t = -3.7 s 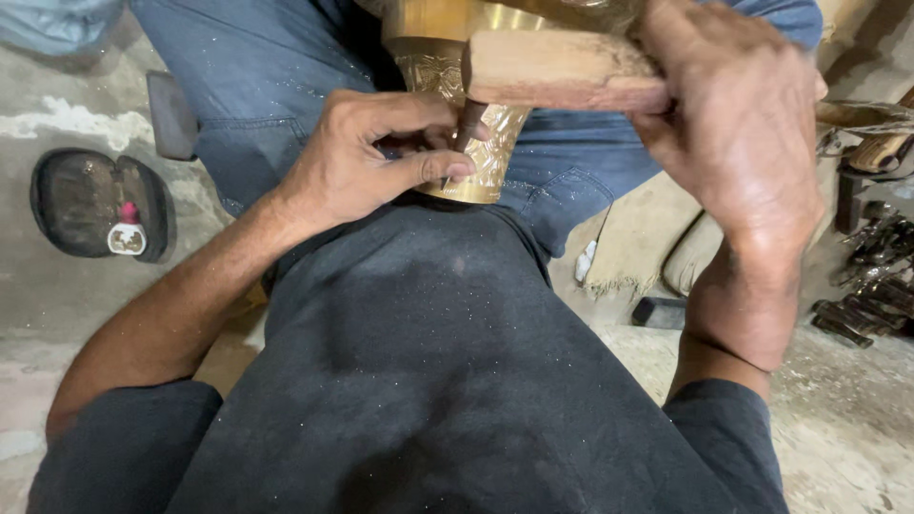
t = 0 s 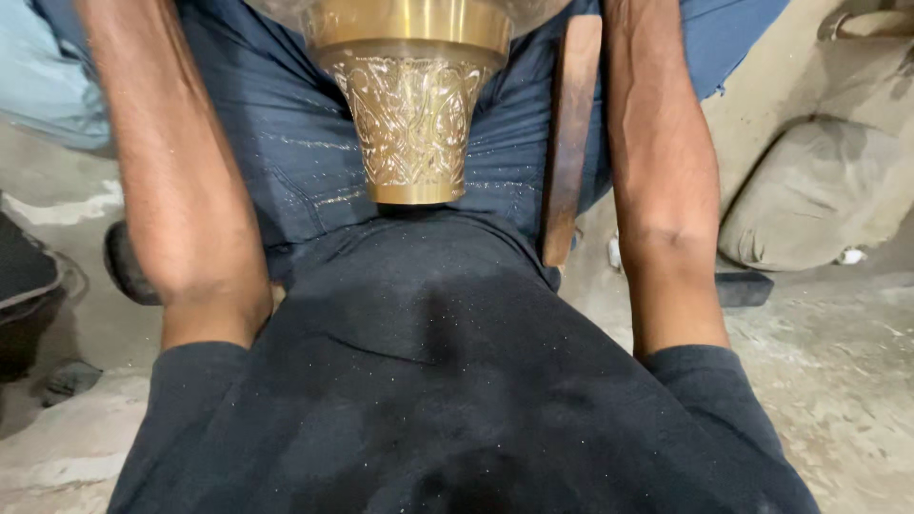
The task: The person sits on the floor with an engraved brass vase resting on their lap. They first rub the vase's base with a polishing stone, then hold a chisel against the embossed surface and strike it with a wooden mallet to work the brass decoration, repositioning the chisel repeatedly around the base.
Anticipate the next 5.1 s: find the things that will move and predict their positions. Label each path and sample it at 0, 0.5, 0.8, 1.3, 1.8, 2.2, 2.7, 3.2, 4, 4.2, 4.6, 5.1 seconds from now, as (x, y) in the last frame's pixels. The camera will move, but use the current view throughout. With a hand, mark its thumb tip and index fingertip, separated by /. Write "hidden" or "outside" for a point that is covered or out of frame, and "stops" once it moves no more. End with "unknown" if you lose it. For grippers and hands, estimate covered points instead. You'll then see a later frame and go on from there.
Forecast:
wooden stick mallet: (571, 140) (571, 140) (571, 140) (545, 122) (571, 125) (574, 125) (579, 124) (566, 136) (570, 136) (567, 131) (623, 108) (630, 107)
small metal chisel: hidden hidden hidden (448, 126) (479, 141) (483, 142) (482, 137) (477, 143) (479, 145) stops

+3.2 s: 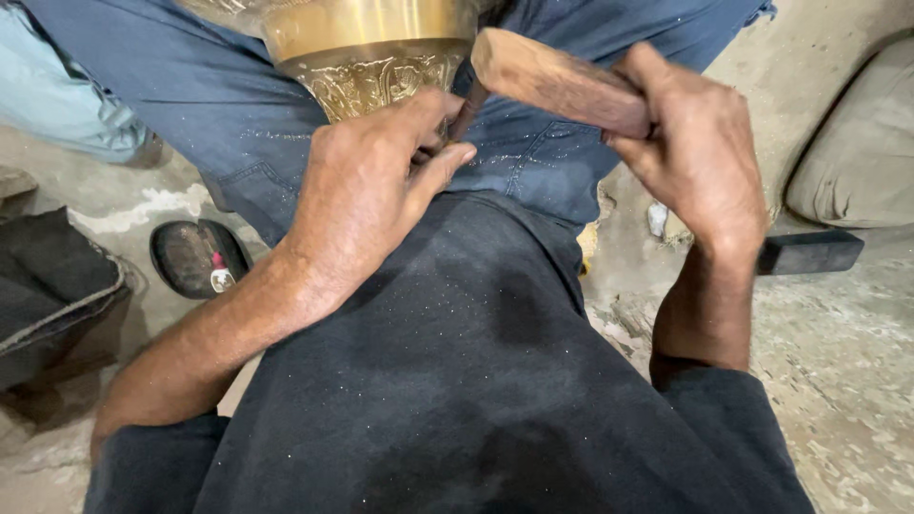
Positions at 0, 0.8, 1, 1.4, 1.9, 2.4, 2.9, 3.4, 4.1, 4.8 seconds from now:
wooden stick mallet: (593, 94) (597, 94) (593, 88) (654, 54) (664, 51) (599, 82) (595, 88) (607, 66) (599, 76) (605, 64)
right hand: (604, 134)/(627, 86) (612, 141)/(632, 89) (608, 139)/(636, 87) (606, 100)/(637, 35) (608, 86)/(645, 32) (607, 134)/(635, 76) (606, 125)/(626, 85) (621, 102)/(646, 58) (613, 110)/(626, 73) (614, 103)/(633, 55)

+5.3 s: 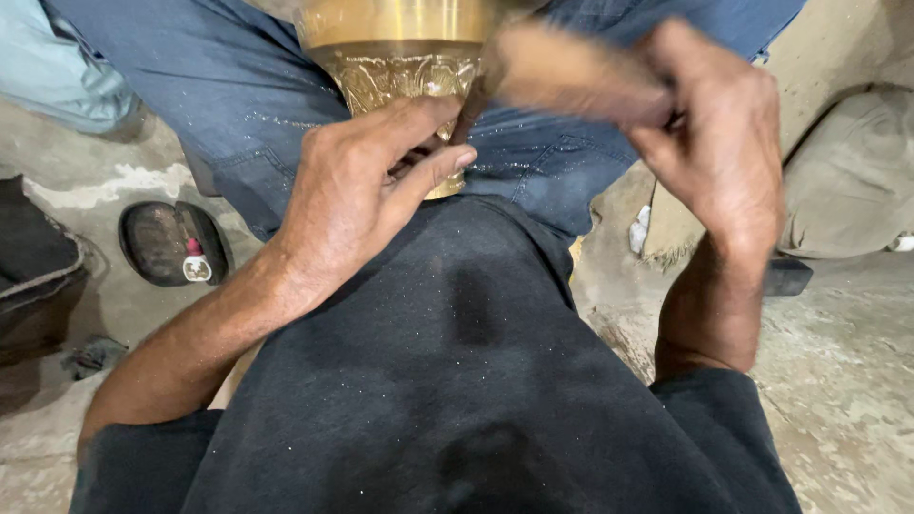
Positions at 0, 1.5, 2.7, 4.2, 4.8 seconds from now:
wooden stick mallet: (614, 83) (626, 59) (584, 79) (609, 54) (579, 76)
small metal chisel: (466, 120) (463, 123) (454, 134) (452, 122) (448, 136)
left hand: (463, 160)/(458, 113) (463, 164)/(453, 123) (454, 167)/(443, 120) stops
right hand: (630, 117)/(655, 74) (613, 110)/(639, 45) (617, 121)/(633, 67) (603, 104)/(623, 46) (612, 109)/(623, 59)

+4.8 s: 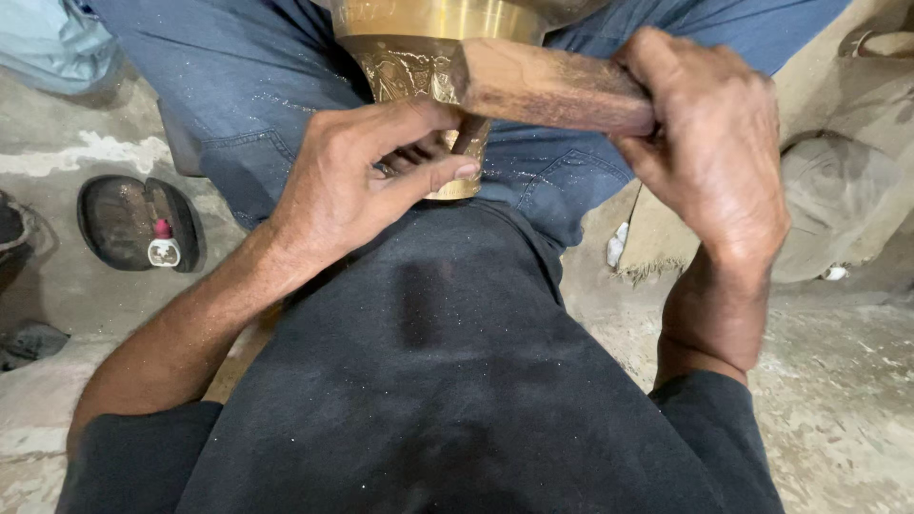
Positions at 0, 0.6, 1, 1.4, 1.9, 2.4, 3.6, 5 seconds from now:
wooden stick mallet: (593, 93) (626, 71) (617, 71) (597, 91) (613, 73) (656, 47) (659, 26) (622, 44)
small metal chisel: (464, 137) (467, 134) (465, 126) (456, 135) (461, 125) (458, 127) (456, 122) (454, 104)
left hand: (460, 170)/(458, 124) (460, 174)/(456, 131) (458, 166)/(456, 118) (455, 168)/(453, 122) (453, 163)/(451, 119) (451, 165)/(447, 125) (451, 162)/(449, 114) (457, 149)/(447, 105)
right hand: (619, 128)/(638, 83) (605, 125)/(640, 65) (612, 108)/(645, 57) (625, 127)/(647, 76) (627, 105)/(646, 50) (609, 98)/(642, 34) (611, 74)/(656, 11) (639, 96)/(646, 7)

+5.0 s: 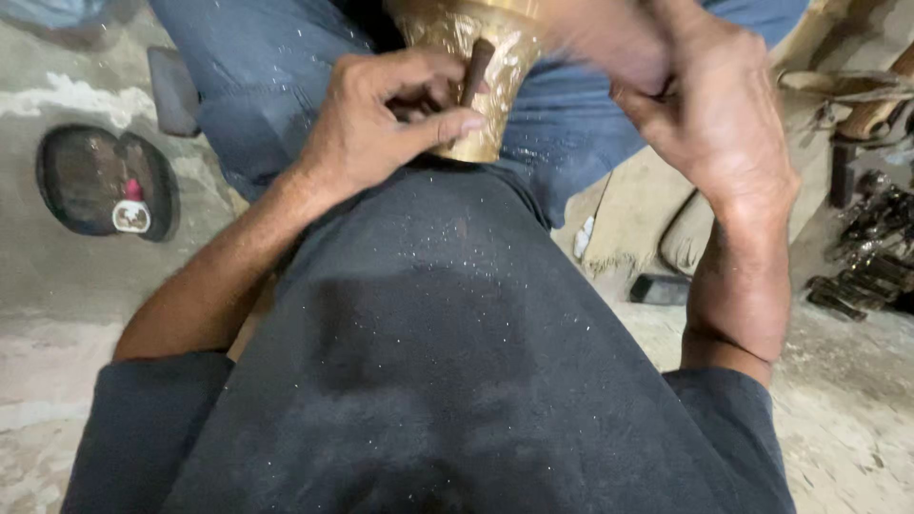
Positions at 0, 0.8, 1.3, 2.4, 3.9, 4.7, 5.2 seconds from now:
wooden stick mallet: (626, 40) (693, 29) (688, 23) (669, 21) (646, 18) (608, 31) (613, 27)
left hand: (471, 123)/(464, 81) (480, 109)/(476, 71) (472, 110)/(478, 71) (473, 115)/(466, 82) (462, 117)/(462, 82) (460, 120)/(460, 88) (463, 113)/(452, 98)
right hand: (633, 88)/(650, 9) (654, 66)/(687, 10) (664, 74)/(684, 12) (663, 84)/(669, 29) (638, 48)/outside (640, 49)/outside (623, 66)/outside

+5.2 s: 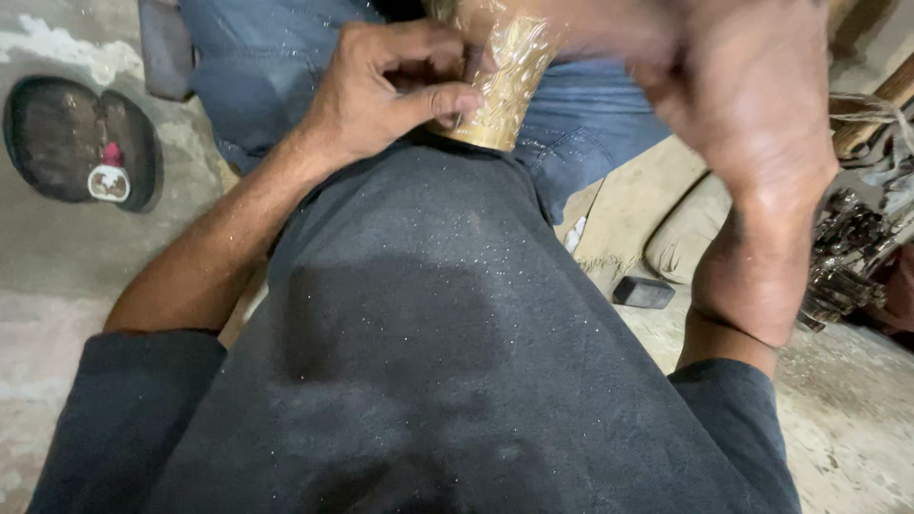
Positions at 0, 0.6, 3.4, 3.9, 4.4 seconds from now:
engraved brass vase: (503, 34) (503, 34) hidden hidden (477, 13)
wooden stick mallet: (621, 29) (557, 31) (548, 154) stops
small metal chisel: (471, 69) (434, 70) hidden hidden hidden
left hand: (476, 99)/(465, 83) (446, 99)/(451, 72) unknown
right hand: (640, 65)/outside (601, 66)/(635, 3) unknown

